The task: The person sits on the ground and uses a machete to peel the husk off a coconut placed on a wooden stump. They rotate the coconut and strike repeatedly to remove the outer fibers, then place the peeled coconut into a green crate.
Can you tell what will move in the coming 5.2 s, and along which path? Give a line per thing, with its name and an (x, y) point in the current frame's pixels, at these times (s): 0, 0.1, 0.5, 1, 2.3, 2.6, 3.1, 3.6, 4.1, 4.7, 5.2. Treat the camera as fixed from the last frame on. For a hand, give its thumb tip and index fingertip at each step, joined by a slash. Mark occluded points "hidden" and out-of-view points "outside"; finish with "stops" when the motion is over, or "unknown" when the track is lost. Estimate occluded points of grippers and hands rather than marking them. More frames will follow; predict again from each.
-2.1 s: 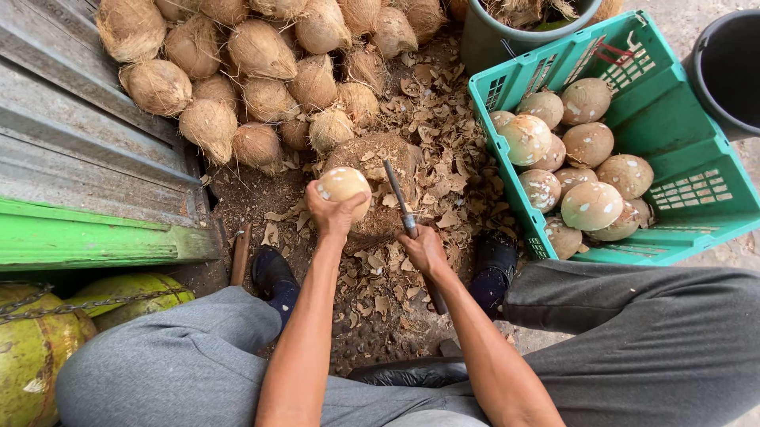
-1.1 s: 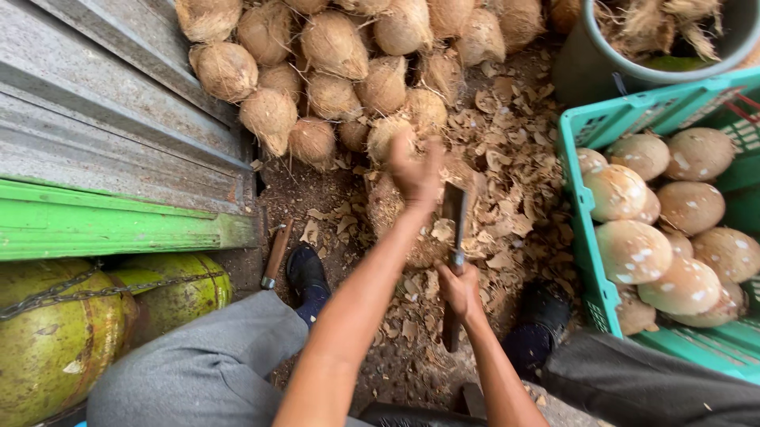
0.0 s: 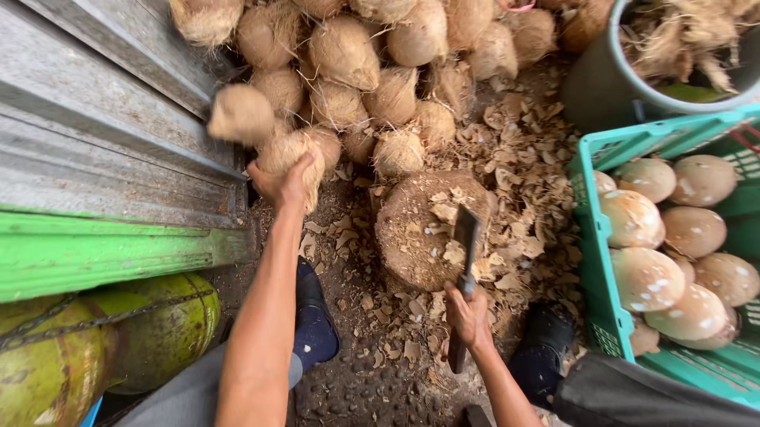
machete with wooden handle: (467, 282) (455, 273) (446, 244) (417, 232) (422, 248) (417, 252) (432, 243) (422, 208) (408, 198) (417, 219) (418, 213)
fibrous brown coconut: (291, 161) (296, 173) (341, 204) (360, 208) (368, 222) (370, 220) (375, 216) (363, 218) (364, 218) (373, 214) (385, 211)
left hand: (311, 152)/(250, 157) (314, 167)/(261, 174) (357, 211)/(310, 191) (387, 230)/(337, 191) (353, 197)/(350, 185) (356, 199)/(356, 193) (354, 193)/(353, 189) (361, 209)/(349, 192) (358, 209)/(347, 192) (364, 198)/(347, 190) (389, 204)/(372, 190)
right hand: (447, 282)/(456, 299) (439, 272)/(446, 290) (435, 253)/(445, 266) (410, 237)/(412, 245) (406, 249)/(419, 267) (406, 256)/(417, 272) (417, 256)/(426, 268) (418, 230)/(428, 221) (404, 217)/(399, 192) (447, 258)/(425, 253) (430, 245)/(438, 218)

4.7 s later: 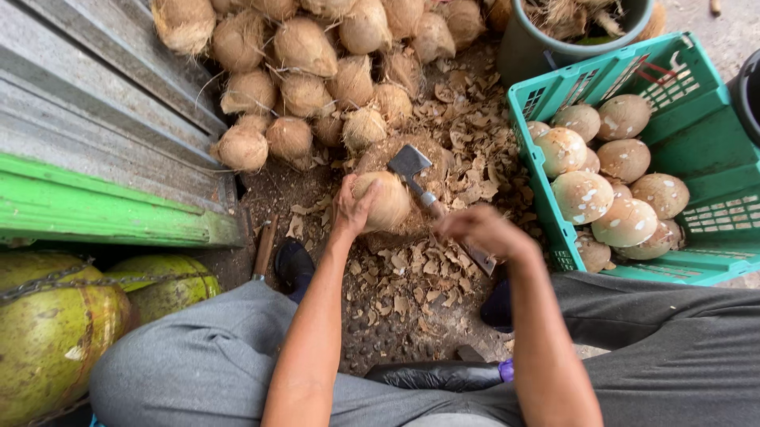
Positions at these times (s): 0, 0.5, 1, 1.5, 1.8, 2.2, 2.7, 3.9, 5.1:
machete with wooden handle: (430, 202) (428, 199) (459, 143) (480, 174) (425, 230) (432, 216) (436, 221) (446, 209) (439, 225)
fibrous brown coconut: (381, 200) (394, 198) (383, 198) (388, 196) (378, 204) (363, 213) (376, 206) (382, 214) (362, 206)
left hand: (375, 183)/(357, 176) (399, 189)/(381, 175) (363, 171)/(359, 178) (370, 176)/(368, 185) (373, 169)/(368, 174) (356, 189)/(339, 191) (363, 181)/(363, 184) (377, 181)/(365, 182) (359, 192)/(339, 176)
right hand: (461, 240)/(439, 235) (440, 230)/(448, 202) (449, 183)/(454, 180) (452, 211)/(459, 225) (413, 244)/(425, 261) (422, 238)/(432, 243) (425, 234)/(435, 244) (428, 222)/(441, 243) (396, 210)/(394, 217)

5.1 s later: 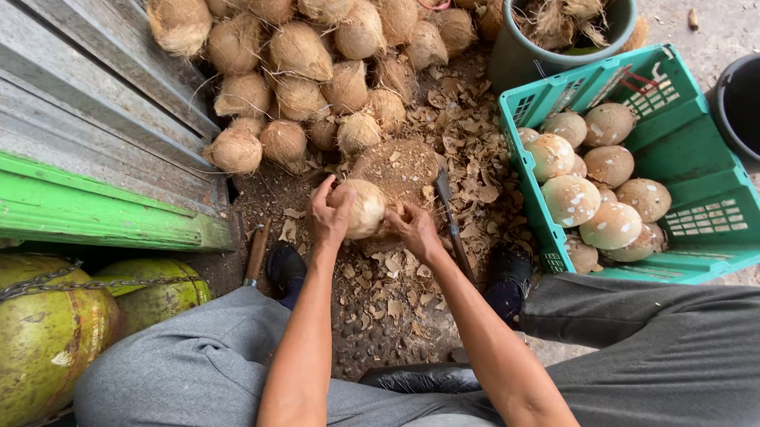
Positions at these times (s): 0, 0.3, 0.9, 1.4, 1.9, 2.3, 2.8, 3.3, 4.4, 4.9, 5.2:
machete with wooden handle: (452, 225) (452, 225) (452, 225) (452, 225) (452, 225) (452, 225) (452, 225) (452, 225) (452, 225) (449, 223) (451, 206)
fibrous brown coconut: (359, 209) (360, 207) (356, 201) (353, 201) (363, 196) (361, 194) (358, 200) (372, 200) (368, 200) stops
left hand: (356, 195)/(336, 179) (386, 209)/(346, 178) (375, 209)/(338, 170) (372, 192)/(335, 177) (383, 193)/(329, 176) (379, 190)/(330, 182) (378, 198)/(329, 184) (394, 193)/(346, 168) (370, 179)/(355, 176) (352, 176)/(351, 184) (355, 172)/(350, 186)
right hand: (393, 213)/(390, 220) (385, 224)/(382, 223) (416, 228)/(412, 232) (466, 267)/(460, 262) (403, 181)/(417, 189) (376, 218)/(374, 237) (372, 222)/(365, 235) (377, 230)/(382, 242) (467, 200)/(480, 204) (447, 241)/(458, 241) (455, 213)/(462, 219)

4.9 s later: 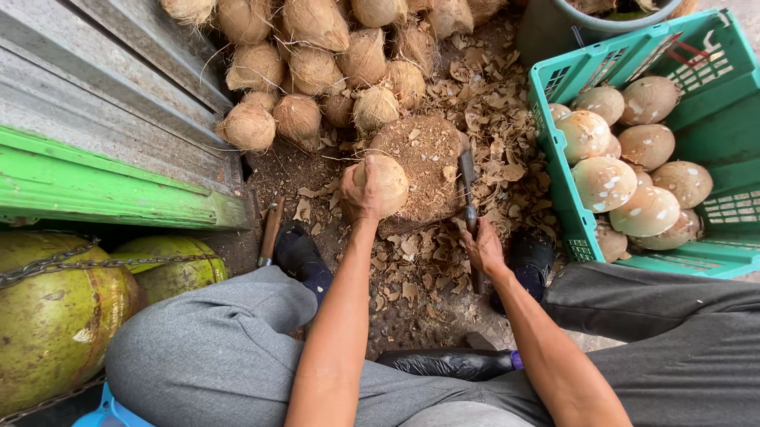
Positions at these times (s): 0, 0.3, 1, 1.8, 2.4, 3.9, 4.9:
machete with wooden handle: (471, 213) (488, 201) (432, 232) (433, 229) (427, 240) (432, 229) (414, 231)
left hand: (367, 160)/(365, 169) (370, 156)/(364, 170) (362, 158)/(366, 180) (365, 159)/(361, 169) (368, 160)/(372, 173) (381, 163)/(374, 157) (376, 152)/(378, 157)
right hand: (461, 231)/(472, 231) (474, 203)/(480, 209) (440, 233)/(451, 244) (429, 233)/(439, 251) (419, 228)/(430, 247) (428, 228)/(444, 247) (420, 222)/(433, 242)

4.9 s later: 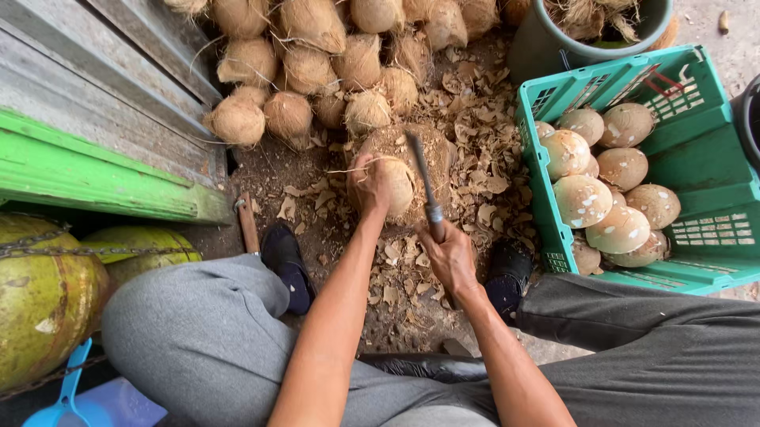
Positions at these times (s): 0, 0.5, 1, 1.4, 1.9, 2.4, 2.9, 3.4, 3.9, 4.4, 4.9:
machete with wooden handle: (435, 215) (447, 208) (430, 225) (441, 223) (425, 219) (440, 210) (445, 210) (456, 202) (447, 216) (427, 220) (447, 210)
left hand: (377, 152)/(378, 157) (387, 160)/(375, 167) (377, 159)/(376, 163) (367, 158)/(374, 166) (368, 153)/(372, 163) (372, 157)/(372, 169) (373, 164)/(375, 168) (367, 163)/(372, 171) (372, 164)/(377, 177) (383, 162)/(381, 170) (385, 166)/(368, 163)
right hand: (418, 222)/(430, 242) (429, 217)/(446, 240) (416, 232)/(432, 255) (422, 226)/(426, 246) (412, 233)/(420, 249) (419, 225)/(422, 241) (429, 222)/(438, 237) (433, 223)/(441, 246) (425, 224)/(434, 247) (415, 230)/(423, 248) (432, 215)/(436, 224)

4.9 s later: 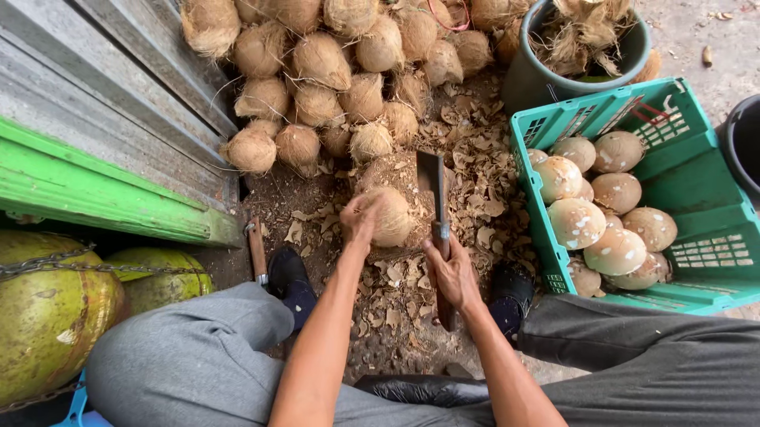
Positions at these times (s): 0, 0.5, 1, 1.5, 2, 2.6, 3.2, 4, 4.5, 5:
machete with wooden handle: (442, 232) (437, 236) (449, 227) (467, 221) (448, 243) (419, 255) (440, 241) (435, 247) (446, 237) (431, 240)
left hand: (383, 191)/(367, 187) (370, 176)/(372, 189) (368, 179)/(370, 188) (373, 184)/(371, 193) (378, 187)/(374, 196) (373, 192)/(366, 196) (374, 189)/(376, 196) (380, 183)/(383, 197) (385, 189)/(382, 197) (390, 183)/(382, 191)
right hand: (428, 237)/(432, 246) (424, 244)/(434, 262) (430, 242)/(436, 259) (438, 234)/(441, 255) (425, 240)/(431, 258) (406, 263)/(421, 279) (426, 254)/(439, 273) (419, 256)/(432, 279) (423, 250)/(432, 272) (421, 252)/(426, 269)

